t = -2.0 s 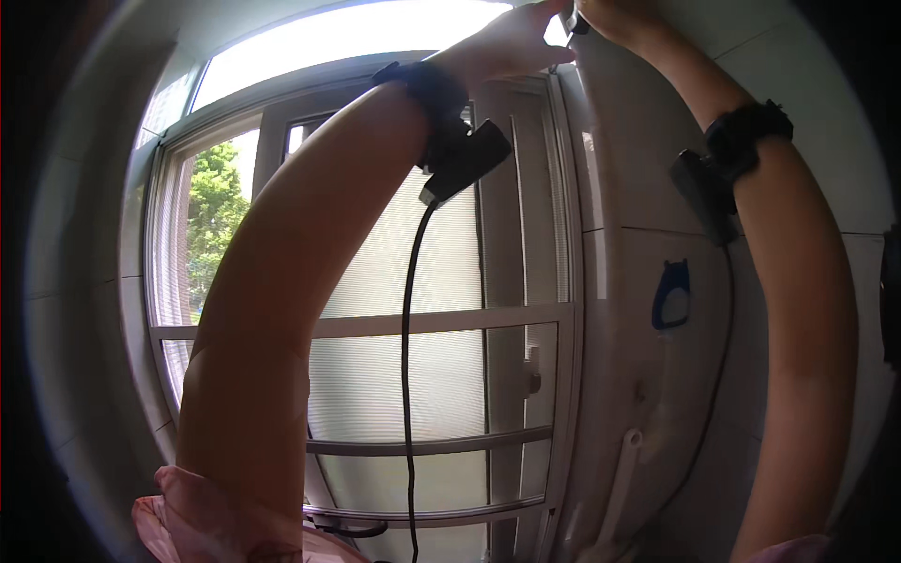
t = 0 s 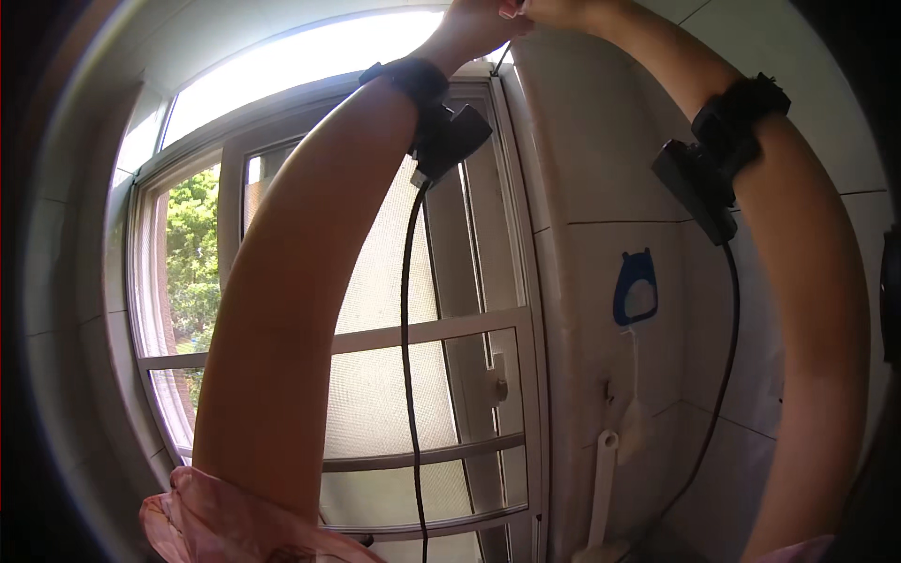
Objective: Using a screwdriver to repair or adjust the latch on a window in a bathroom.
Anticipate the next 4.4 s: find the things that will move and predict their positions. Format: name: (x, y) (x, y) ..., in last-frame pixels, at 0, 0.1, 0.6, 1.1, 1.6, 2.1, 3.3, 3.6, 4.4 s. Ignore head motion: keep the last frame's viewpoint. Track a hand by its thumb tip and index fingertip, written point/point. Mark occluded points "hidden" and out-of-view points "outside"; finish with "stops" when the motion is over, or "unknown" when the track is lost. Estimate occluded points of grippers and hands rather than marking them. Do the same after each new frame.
black and yellow screwdriver: (515, 8) (518, 13) (530, 15) (535, 20) (540, 19) (544, 15) (554, 16) (552, 24) (551, 25)
left hand: (524, 19)/outside (528, 25)/outside (535, 13)/outside (538, 22)/outside (541, 23)/outside (555, 21)/(554, 1) (558, 18)/(556, 4) (554, 28)/(553, 16) (555, 28)/(554, 13)
right hand: (505, 7)/outside (517, 9)/outside (519, 7)/outside (534, 6)/outside outside (539, 6)/outside outside outside outside

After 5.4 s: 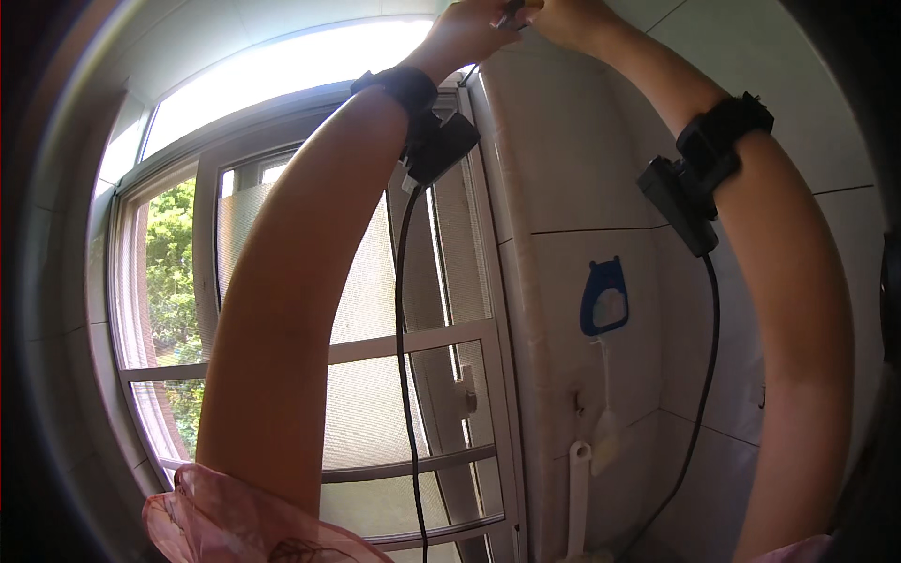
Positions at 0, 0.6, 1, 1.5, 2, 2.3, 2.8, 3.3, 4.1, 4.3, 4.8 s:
black and yellow screwdriver: (508, 15) (516, 30) (512, 29) (490, 24) (499, 21) (496, 19) (493, 22) (500, 26) (499, 24) (503, 30) (491, 26)
left hand: (516, 30)/(516, 10) (521, 38)/(522, 16) (519, 43)/(514, 19) (508, 44)/(495, 18) (507, 43)/(494, 20) (511, 41)/(509, 10) (509, 39)/(500, 15) (511, 43)/(511, 21) (512, 46)/(506, 25) (514, 46)/(508, 19) (510, 47)/(503, 29)
right hand: (507, 2)/outside (513, 9)/(540, 4) (513, 17)/outside (483, 19)/(507, 3) (486, 6)/(491, 3) (486, 12)/(499, 2) (473, 22)/outside (501, 7)/outside (484, 22)/(505, 0) (494, 15)/(510, 0) (485, 20)/(500, 0)

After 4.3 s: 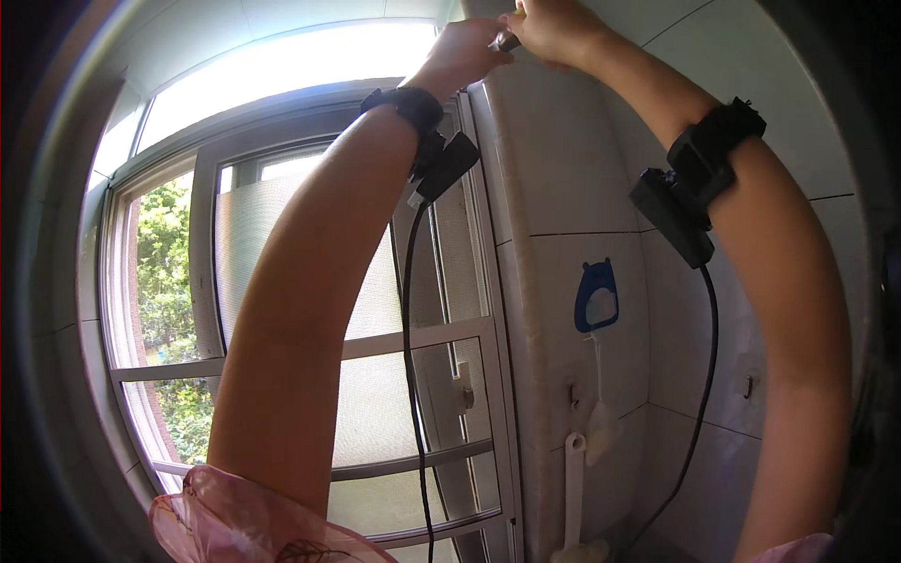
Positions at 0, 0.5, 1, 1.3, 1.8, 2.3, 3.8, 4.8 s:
black and yellow screwdriver: (505, 41) (494, 36) (504, 44) (503, 39) (588, 197) (602, 472) outside outside
left hand: (515, 56)/(510, 29) (510, 57)/(504, 38) (515, 60)/(511, 35) (513, 64)/(511, 38) (449, 237)/(454, 207) (399, 481)/(423, 472) outside outside
right hand: (500, 27)/(516, 13) (491, 31)/(506, 12) (521, 33)/(511, 15) (515, 39)/(505, 20) (652, 217)/(665, 183) (664, 487)/(670, 439) outside outside

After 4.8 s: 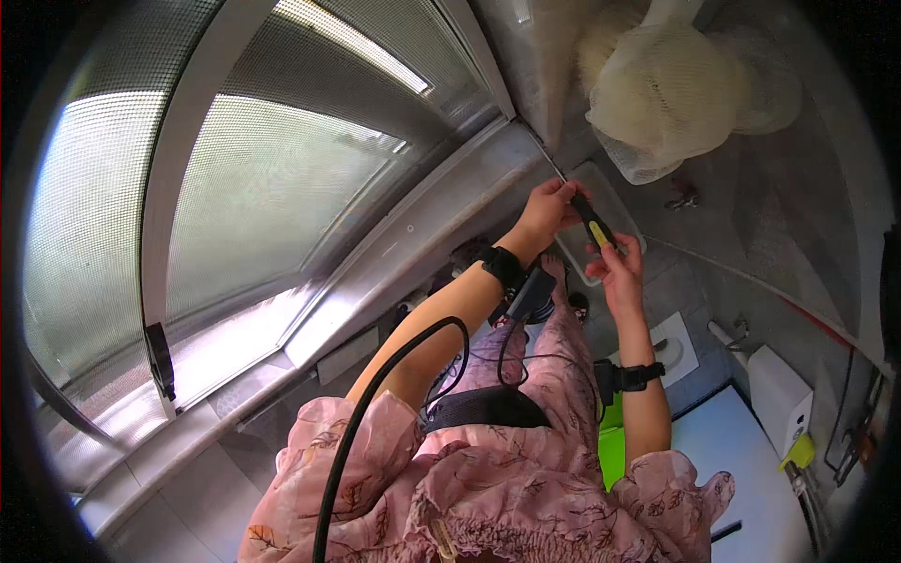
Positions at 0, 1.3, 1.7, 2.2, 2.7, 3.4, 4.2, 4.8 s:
left hand: (573, 182)/(582, 189) (567, 173)/(575, 180) (567, 174)/(574, 182) (564, 172)/(573, 179) (563, 167)/(577, 175) (553, 162)/(566, 170) (560, 177)/(569, 182) (574, 198)/(577, 203)
right hand: (609, 243)/(611, 233) (611, 233)/(608, 227) (613, 230)/(601, 230) (606, 221)/(587, 225) (583, 220)/(602, 206) (598, 232)/(594, 226) (595, 228)/(588, 230) (589, 234)/(588, 231)

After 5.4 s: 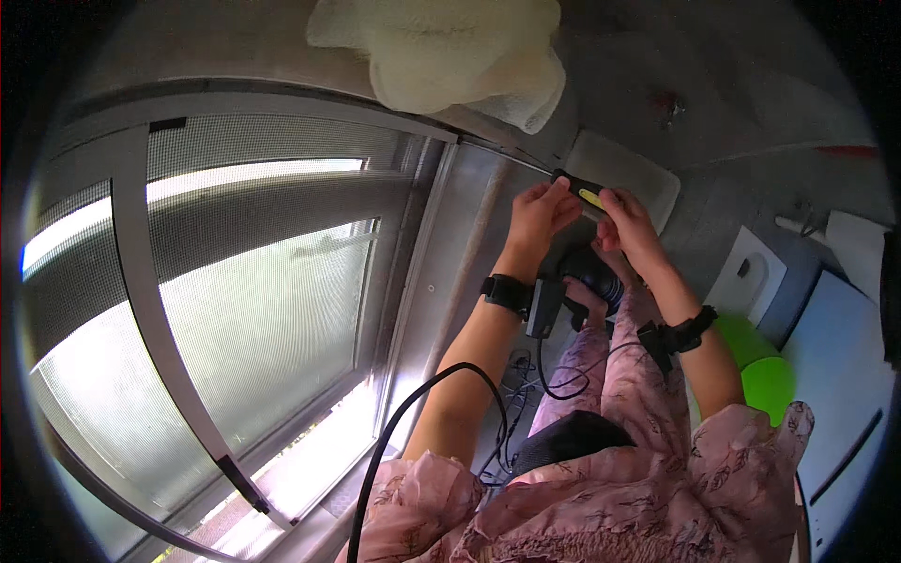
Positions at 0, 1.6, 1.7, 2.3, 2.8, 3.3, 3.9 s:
left hand: (563, 177)/(569, 189) (562, 178)/(572, 179) (565, 181)/(572, 182) (556, 176)/(558, 173) stops
right hand: (599, 202)/(603, 202) (589, 209)/(598, 192) (588, 211)/(600, 189) (594, 206)/(602, 183) (586, 210)/(596, 186) (593, 212)/(599, 191) (588, 220)/(588, 210)

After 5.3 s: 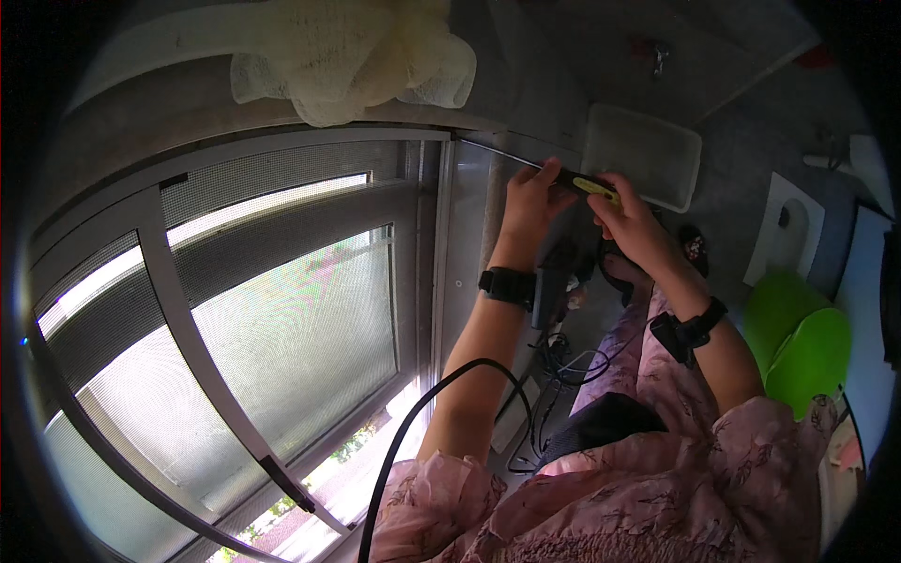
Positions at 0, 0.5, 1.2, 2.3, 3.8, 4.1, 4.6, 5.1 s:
black and yellow screwdriver: (565, 177) (564, 177) (564, 171) (565, 159) stops
left hand: (551, 158)/(561, 165) (552, 159)/(560, 167) (546, 155)/(561, 159) (544, 148)/(559, 158) (551, 148)/(563, 148) (541, 151)/(549, 147) stops
right hand: (593, 198)/(595, 184) (594, 199)/(596, 184) (593, 199)/(598, 172) (602, 168)/(601, 166) (601, 180)/(610, 153) (593, 191)/(597, 178) (590, 190)/(595, 164) (595, 185)/(606, 165)

